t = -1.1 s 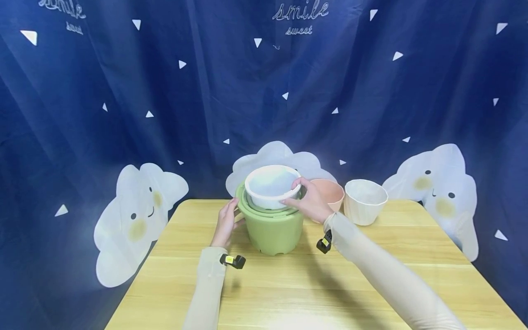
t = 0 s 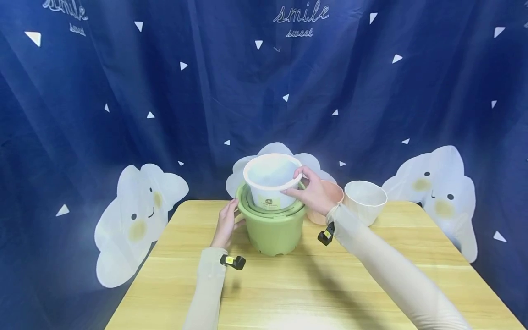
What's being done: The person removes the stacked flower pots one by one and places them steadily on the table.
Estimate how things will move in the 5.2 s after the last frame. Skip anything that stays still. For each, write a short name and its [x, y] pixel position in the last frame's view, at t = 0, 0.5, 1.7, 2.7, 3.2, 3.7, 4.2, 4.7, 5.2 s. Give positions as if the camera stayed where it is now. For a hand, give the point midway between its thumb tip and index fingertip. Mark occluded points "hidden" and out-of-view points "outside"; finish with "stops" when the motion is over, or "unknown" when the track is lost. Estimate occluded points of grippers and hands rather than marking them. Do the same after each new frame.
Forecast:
white flower pot with yellow label: [273, 183] [274, 180] [287, 168] [308, 168] [322, 170] [338, 177] [355, 191] [368, 206] [373, 220]
right hand: [289, 186] [291, 179] [305, 161] [327, 162] [344, 165] [361, 174] [379, 191] [392, 208] [398, 224]

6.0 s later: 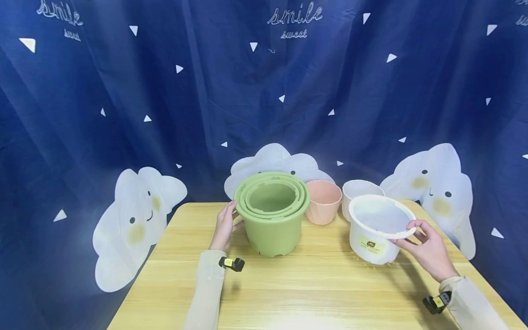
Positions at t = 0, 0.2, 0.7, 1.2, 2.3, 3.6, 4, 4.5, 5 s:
right hand: [401, 237] [402, 238] [405, 242] [404, 245] [378, 199] [279, 211] [281, 214] [283, 212] [287, 212]

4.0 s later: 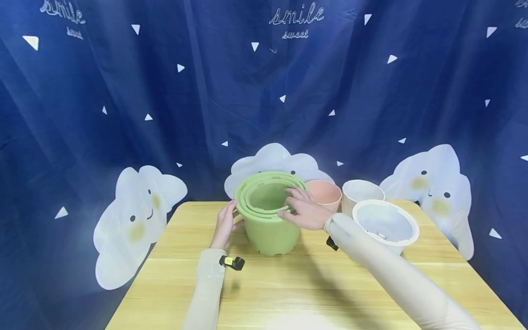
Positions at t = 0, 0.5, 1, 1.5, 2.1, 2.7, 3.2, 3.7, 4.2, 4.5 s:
small green flower pot: [271, 196] [272, 196] [273, 194] [275, 194] [275, 192] [275, 191] [275, 188] [275, 183] [277, 177] [284, 175]
right hand: [282, 213] [284, 212] [287, 211] [286, 206] [287, 190] [287, 189] [289, 186] [290, 179] [294, 170] [302, 168]

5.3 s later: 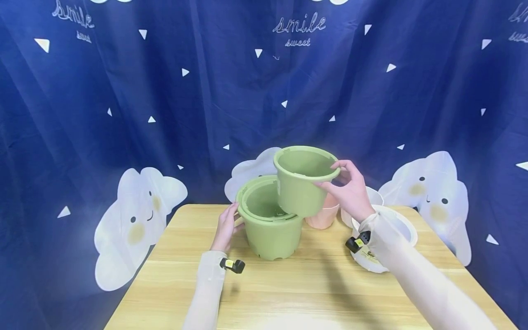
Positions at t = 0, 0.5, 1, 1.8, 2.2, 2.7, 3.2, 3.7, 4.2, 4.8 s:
small green flower pot: [304, 182] [317, 183] [331, 186] [346, 201] [341, 210] [337, 221] [335, 225] [329, 227] [326, 234] [324, 237]
medium green flower pot: [268, 204] [268, 204] [268, 204] [268, 204] [268, 204] [268, 204] [277, 198] [271, 199] stops
right hand: [324, 175] [336, 178] [353, 183] [368, 201] [362, 212] [357, 225] [356, 231] [347, 234] [341, 243] [337, 246]

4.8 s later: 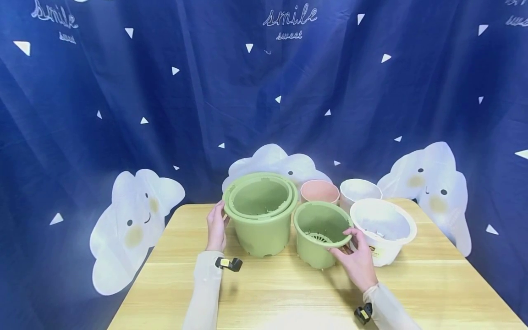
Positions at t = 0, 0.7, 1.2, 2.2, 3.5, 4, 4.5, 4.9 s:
right hand: [335, 242] [334, 242] [333, 242] [343, 227] [282, 209] [278, 213] stops

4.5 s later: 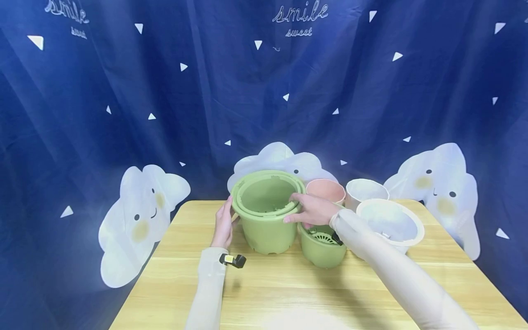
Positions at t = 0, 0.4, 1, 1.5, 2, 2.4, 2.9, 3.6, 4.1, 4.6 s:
right hand: [285, 213] [285, 213] [285, 215] [286, 213] [290, 203] [289, 204] [284, 196] [286, 198] [287, 192] [290, 185]

